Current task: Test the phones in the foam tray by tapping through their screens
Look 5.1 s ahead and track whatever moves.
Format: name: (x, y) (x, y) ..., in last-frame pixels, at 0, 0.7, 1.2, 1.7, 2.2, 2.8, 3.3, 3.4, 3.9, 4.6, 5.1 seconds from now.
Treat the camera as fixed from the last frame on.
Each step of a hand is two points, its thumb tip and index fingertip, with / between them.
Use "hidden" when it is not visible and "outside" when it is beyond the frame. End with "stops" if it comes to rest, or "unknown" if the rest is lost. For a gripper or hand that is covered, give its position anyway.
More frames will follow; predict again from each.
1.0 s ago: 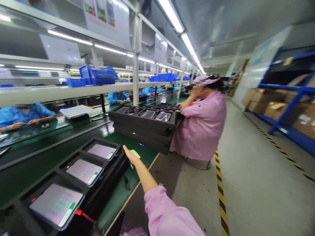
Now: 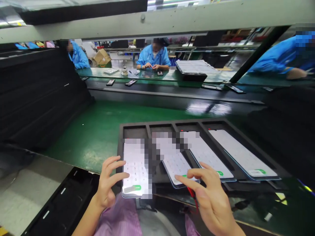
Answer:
right hand: (195, 187)/(176, 178) (158, 188)/(145, 183) (155, 187)/(143, 182) (156, 187)/(142, 179) (154, 187)/(142, 181) (155, 187)/(142, 182) (156, 186)/(143, 180) (156, 186)/(143, 180) (151, 172)/(145, 161) (154, 185)/(142, 176) (154, 185)/(142, 179)

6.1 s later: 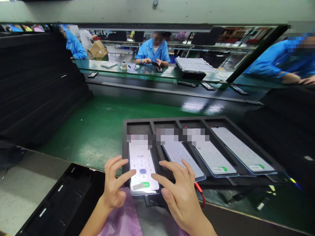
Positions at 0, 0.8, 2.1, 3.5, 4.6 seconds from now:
left hand: (122, 196)/(135, 172) (161, 208)/(162, 186) (122, 185)/(129, 173) (200, 187)/(188, 171) (201, 186)/(185, 164)
right hand: (166, 186)/(151, 179) (229, 181)/(205, 168) (162, 160)/(152, 155) (224, 172)/(199, 165) (211, 167)/(190, 165)

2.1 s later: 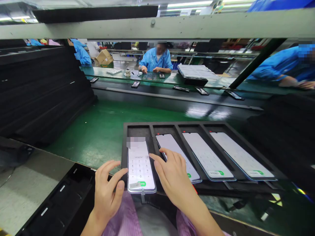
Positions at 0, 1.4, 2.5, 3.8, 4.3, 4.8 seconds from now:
left hand: (119, 181)/(126, 171) (192, 187)/(183, 172) (191, 184)/(179, 165) (185, 193)/(179, 172) (202, 200)/(191, 179) (180, 178)/(178, 167)
right hand: (158, 161)/(150, 156) (217, 173)/(195, 167) (203, 168)/(185, 167) outside/(293, 164) unknown

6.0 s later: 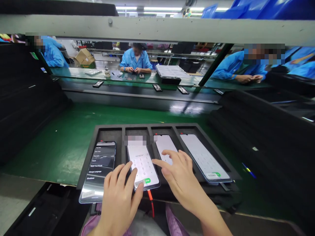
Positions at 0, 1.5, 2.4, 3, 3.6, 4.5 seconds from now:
left hand: (137, 183)/(138, 171) (185, 190)/(174, 171) (180, 185)/(170, 168) (180, 184)/(171, 168) (180, 181)/(170, 165) (186, 189)/(173, 171)
right hand: (164, 166)/(152, 163) (199, 178)/(184, 170) (187, 156)/(177, 152) (201, 174)/(185, 170) (202, 180)/(183, 167) (205, 182)/(191, 168)

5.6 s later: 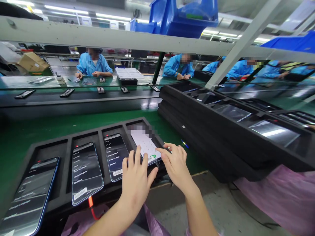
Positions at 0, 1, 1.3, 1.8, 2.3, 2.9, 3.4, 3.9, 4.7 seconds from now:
left hand: (152, 165)/(146, 153) (152, 163)/(142, 150) (151, 165)/(145, 154) (150, 199)/(148, 176) unknown
right hand: (162, 153)/(155, 152) (165, 152)/(156, 150) (164, 153)/(156, 151) (169, 157)/(160, 149) (136, 172)/(127, 163) (87, 177)/(85, 175) (85, 172)/(84, 172) (124, 152)/(119, 155) (161, 154)/(152, 152)

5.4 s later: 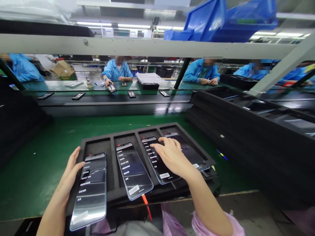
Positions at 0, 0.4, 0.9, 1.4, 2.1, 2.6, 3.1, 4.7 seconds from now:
left hand: (83, 156)/(79, 146) (85, 161)/(81, 147) (86, 165)/(82, 147) (82, 159)/(79, 148) (83, 162)/(82, 148) (86, 163)/(82, 148) (83, 159)/(81, 148) unknown
right hand: (157, 145)/(151, 148) (135, 153)/(129, 152) (146, 148)/(140, 143) (182, 138)/(174, 140) (138, 164)/(133, 161) (127, 157)/(124, 156) (156, 143)/(151, 147) (204, 167)/(189, 164)

